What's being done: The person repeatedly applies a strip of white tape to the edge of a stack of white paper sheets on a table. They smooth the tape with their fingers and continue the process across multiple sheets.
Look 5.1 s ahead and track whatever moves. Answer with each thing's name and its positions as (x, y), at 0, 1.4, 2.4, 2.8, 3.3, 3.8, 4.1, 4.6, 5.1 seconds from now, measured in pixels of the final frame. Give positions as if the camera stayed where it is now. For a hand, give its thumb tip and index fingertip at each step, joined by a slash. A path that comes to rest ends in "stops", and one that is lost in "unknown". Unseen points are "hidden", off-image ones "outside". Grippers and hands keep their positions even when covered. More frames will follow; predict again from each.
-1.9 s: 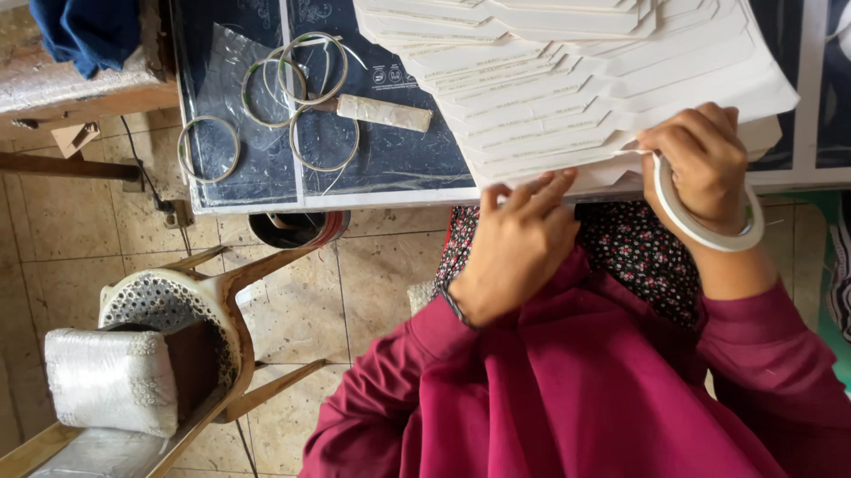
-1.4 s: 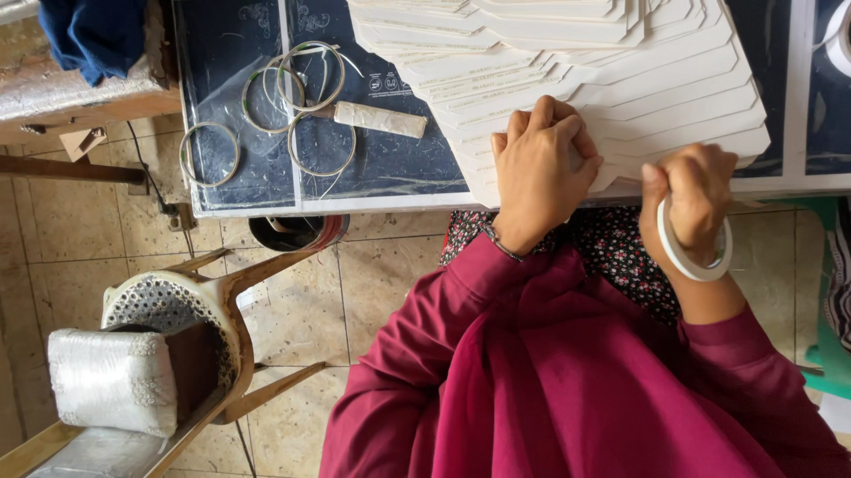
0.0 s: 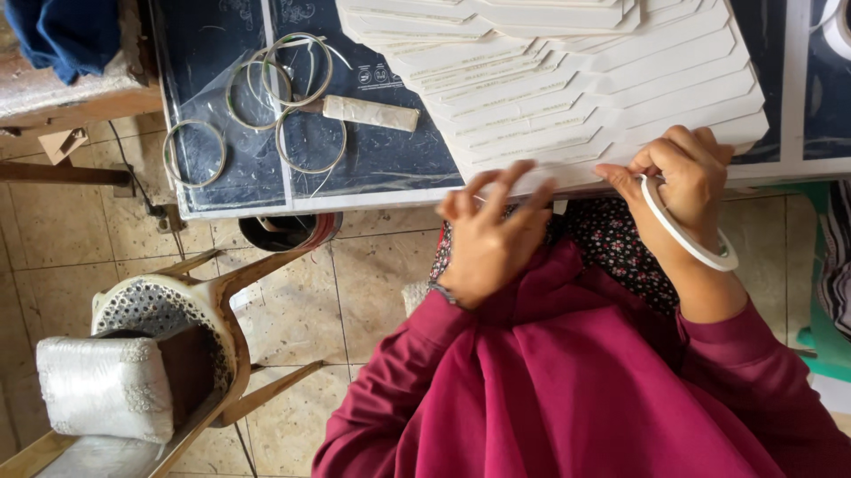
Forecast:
roll of white tape: (689, 223) (708, 212) (690, 220) (718, 221) (717, 217) (721, 215) (607, 219) (702, 210) (713, 220)
left hand: (545, 204)/(553, 183) (566, 135)/(565, 131) (506, 195)/(507, 193) (567, 234)/(578, 202) (585, 164)/(578, 158) (567, 143)/(578, 141) (463, 187)/(460, 186) (488, 196)/(477, 191) (574, 219)/(598, 193)
right hand: (591, 168)/(635, 176) (608, 154)/(607, 188) (592, 166)/(636, 178) (672, 154)/(661, 172) (634, 145)/(625, 134) (624, 153)/(625, 187) (517, 178)/(528, 202) (610, 159)/(638, 172) (613, 172)/(647, 172)

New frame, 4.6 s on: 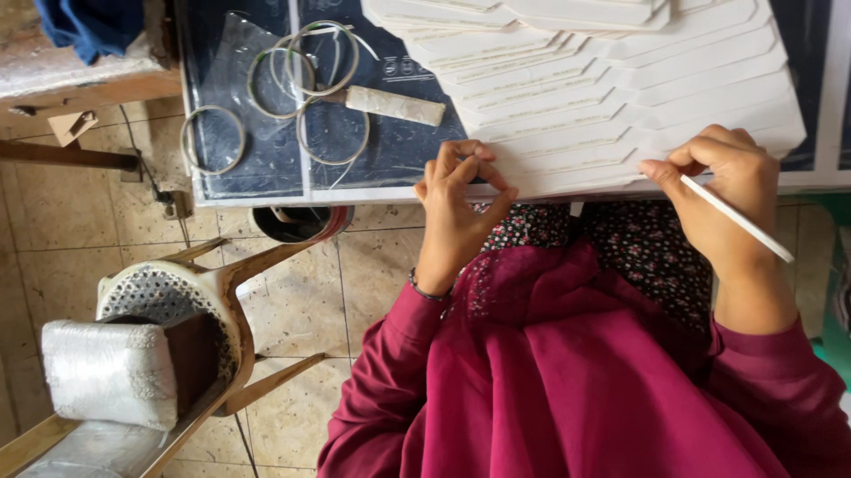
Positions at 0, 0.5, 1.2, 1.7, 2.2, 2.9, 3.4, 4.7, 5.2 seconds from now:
roll of white tape: (735, 218) (748, 228) (748, 230) (759, 220) (623, 225) (721, 230) (723, 197) (627, 221) (732, 219)
left hand: (514, 195)/(503, 189) (602, 221)/(629, 196) (616, 161)/(605, 157) (603, 141)/(609, 143) (508, 198)/(497, 189) (592, 207)/(602, 184) (587, 228)/(577, 233) (509, 193)/(496, 183) (518, 189)/(514, 192)
right hand: (640, 162)/(669, 176) (644, 175)/(680, 176) (672, 152)/(668, 136) (662, 151)/(659, 183) (540, 170)/(556, 193) (624, 171)/(665, 180) (676, 129)/(665, 148) (540, 179)/(553, 198) (630, 165)/(677, 176)

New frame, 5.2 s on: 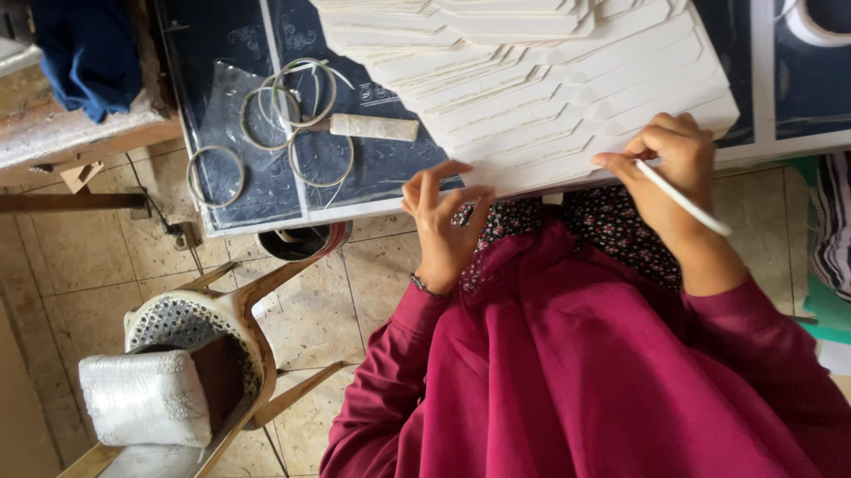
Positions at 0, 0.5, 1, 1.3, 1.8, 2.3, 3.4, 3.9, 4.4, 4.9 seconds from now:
roll of white tape: (682, 197) (697, 201) (701, 184) (684, 204) (610, 205) (624, 206) (678, 180) (678, 216) (596, 204) (681, 191)
left hand: (491, 191)/(488, 195) (560, 227)/(571, 198) (562, 155)/(563, 144) (580, 151)/(566, 147) (465, 176)/(459, 180) (485, 194)/(476, 190) (561, 193)/(554, 199) (577, 149)/(567, 147) (468, 188)/(463, 183) (487, 194)/(476, 191)
right hand: (590, 158)/(631, 164) (646, 133)/(639, 159) (618, 127)/(611, 122) (627, 145)/(641, 160) (526, 173)/(536, 193) (543, 174)/(566, 174) (612, 140)/(610, 149) (646, 157)/(634, 179) (512, 173)/(532, 196) (598, 150)/(622, 162)

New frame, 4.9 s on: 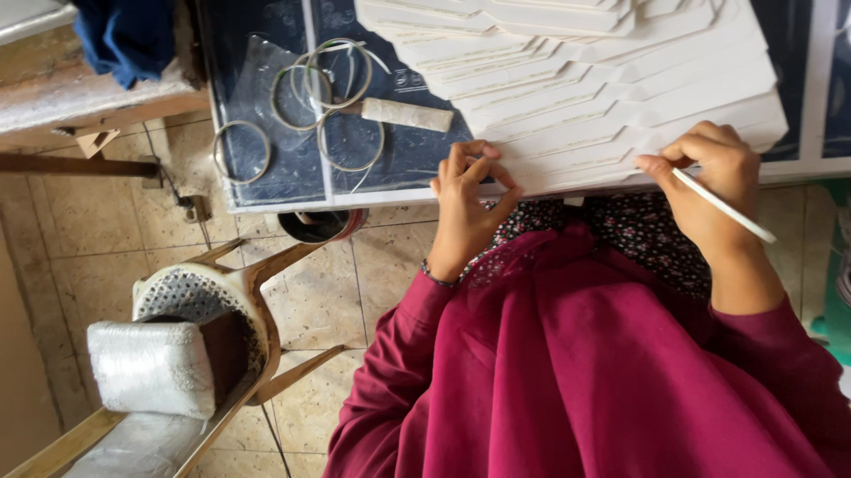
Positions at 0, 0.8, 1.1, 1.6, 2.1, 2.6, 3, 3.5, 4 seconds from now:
roll of white tape: (722, 204) (712, 198) (736, 215) (733, 213) (619, 217) (710, 212) (737, 214) (735, 215) (718, 218)
left hand: (520, 192)/(510, 187) (592, 231)/(584, 228) (612, 157)/(608, 155) (611, 150)/(609, 138) (519, 194)/(507, 186) (526, 200)/(557, 186) (589, 229)/(599, 203) (612, 160)/(605, 154) (597, 145)/(597, 145)
right hand: (638, 156)/(663, 170) (662, 124)/(657, 147) (666, 147)/(655, 137) (653, 149)/(653, 187) (542, 175)/(559, 194) (619, 169)/(662, 172) (689, 140)/(681, 164) (658, 147)/(651, 144) (636, 157)/(637, 191)

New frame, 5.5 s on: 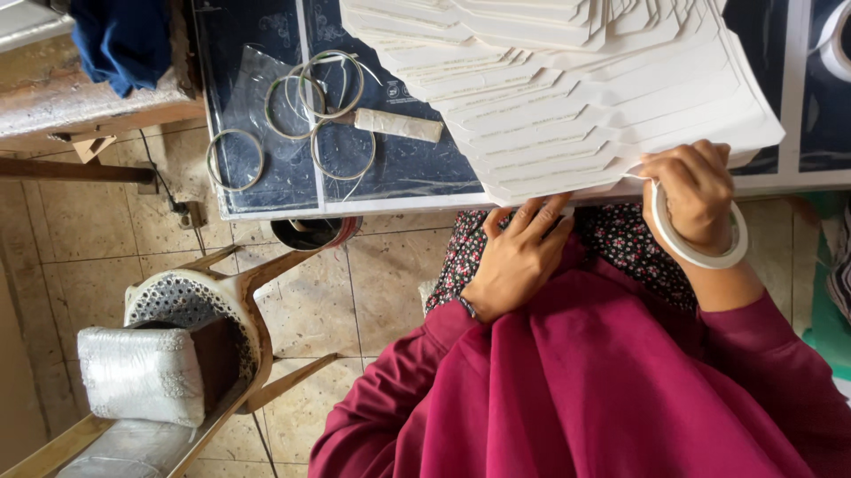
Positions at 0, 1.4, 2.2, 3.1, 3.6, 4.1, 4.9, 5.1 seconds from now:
roll of white tape: (699, 220) (608, 227) (712, 224) (696, 242) (615, 223) (701, 217) (692, 208) (715, 206)
left hand: (563, 244)/(572, 222) (504, 207)/(494, 200) (586, 237)/(607, 216) (604, 171)/(587, 166) (488, 192)/(482, 187) (505, 201)/(495, 196) (578, 243)/(566, 242) (580, 176)/(584, 172)
right hand: (667, 153)/(649, 180) (528, 184)/(547, 203) (632, 180)/(656, 182) (656, 179)/(654, 207) (536, 184)/(550, 207) (620, 172)/(643, 182) (657, 138)/(647, 161) (622, 164)/(634, 154)

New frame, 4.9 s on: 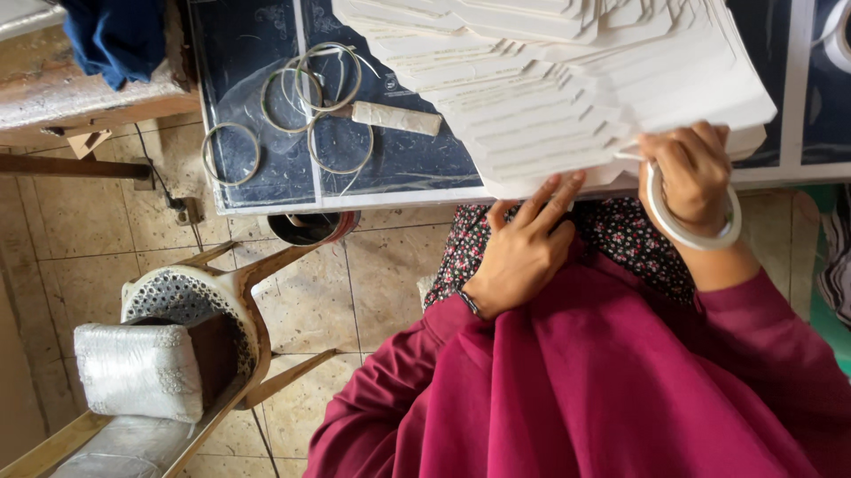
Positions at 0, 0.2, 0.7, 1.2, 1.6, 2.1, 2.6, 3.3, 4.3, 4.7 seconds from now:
roll of white tape: (693, 200) (716, 198) (701, 240) (605, 217) (708, 206) (717, 221) (714, 205) (673, 220) (688, 217) (693, 221)
left hand: (577, 237)/(566, 236) (580, 169)/(583, 165) (597, 163)/(582, 158) (496, 198)/(486, 190) (502, 201)/(494, 196) (588, 232)/(607, 207) (587, 174)/(590, 174) (529, 147)/(536, 135) (551, 203)/(565, 184) (554, 239)/(567, 214)
right hand: (657, 130)/(647, 154) (622, 157)/(634, 146) (682, 171)/(662, 184) (527, 178)/(543, 196) (618, 164)/(647, 177) (672, 161)/(668, 170) (623, 160)/(634, 148) (582, 179)/(584, 199) (598, 176)/(641, 180) (648, 149)/(644, 177)

